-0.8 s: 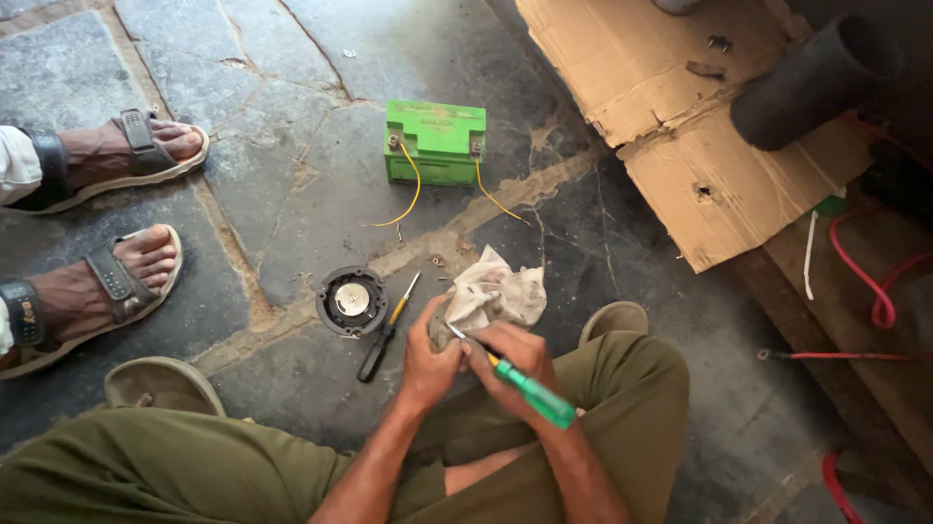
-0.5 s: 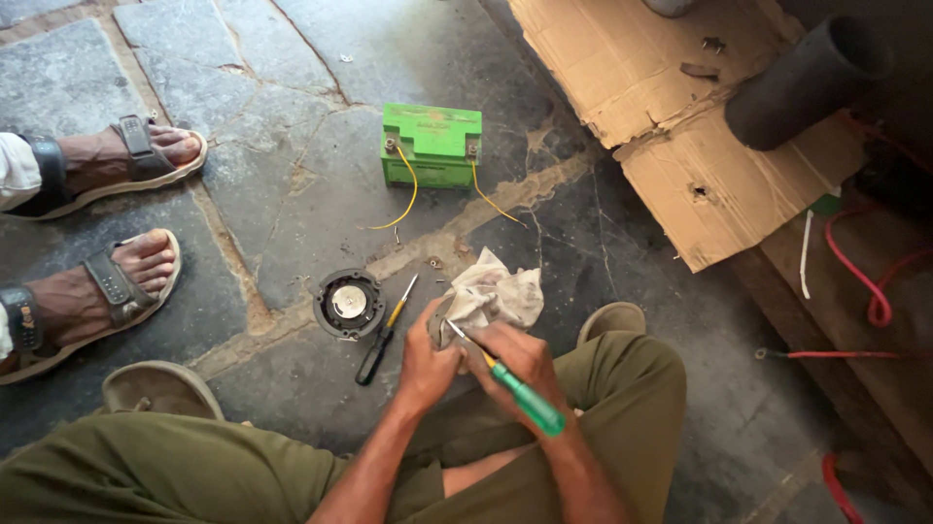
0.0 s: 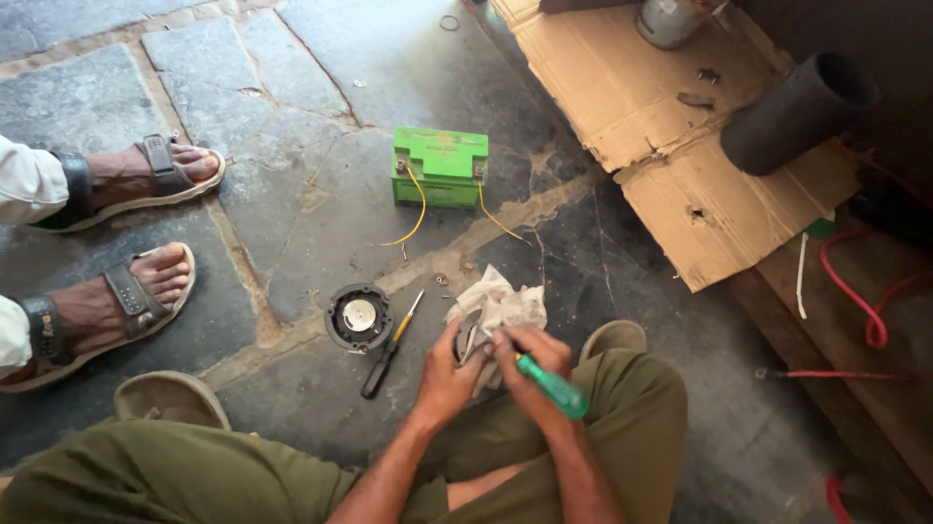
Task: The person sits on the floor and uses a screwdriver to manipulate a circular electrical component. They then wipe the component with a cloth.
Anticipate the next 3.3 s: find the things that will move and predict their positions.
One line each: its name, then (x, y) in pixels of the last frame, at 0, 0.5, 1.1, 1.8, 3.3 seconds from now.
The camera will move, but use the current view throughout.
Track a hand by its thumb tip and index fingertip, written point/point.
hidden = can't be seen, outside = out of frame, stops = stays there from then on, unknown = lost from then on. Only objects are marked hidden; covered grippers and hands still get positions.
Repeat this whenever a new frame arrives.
green-handled screwdriver: (536, 374) (526, 367) (529, 356) (526, 351) (605, 372)
stained white cloth: (497, 311) (482, 320) (482, 321) (498, 311) (534, 313)
round metal grille cover: (469, 342) hidden hidden (442, 326) (475, 335)
left hand: (489, 346)/(471, 313) (415, 311)/(465, 306) (413, 312)/(467, 309) (461, 322)/(455, 303) (445, 312)/(478, 316)
right hand: (496, 334)/(500, 333) (479, 341)/(478, 348) (493, 333)/(493, 339) (490, 332)/(491, 331) (575, 307)/(588, 309)

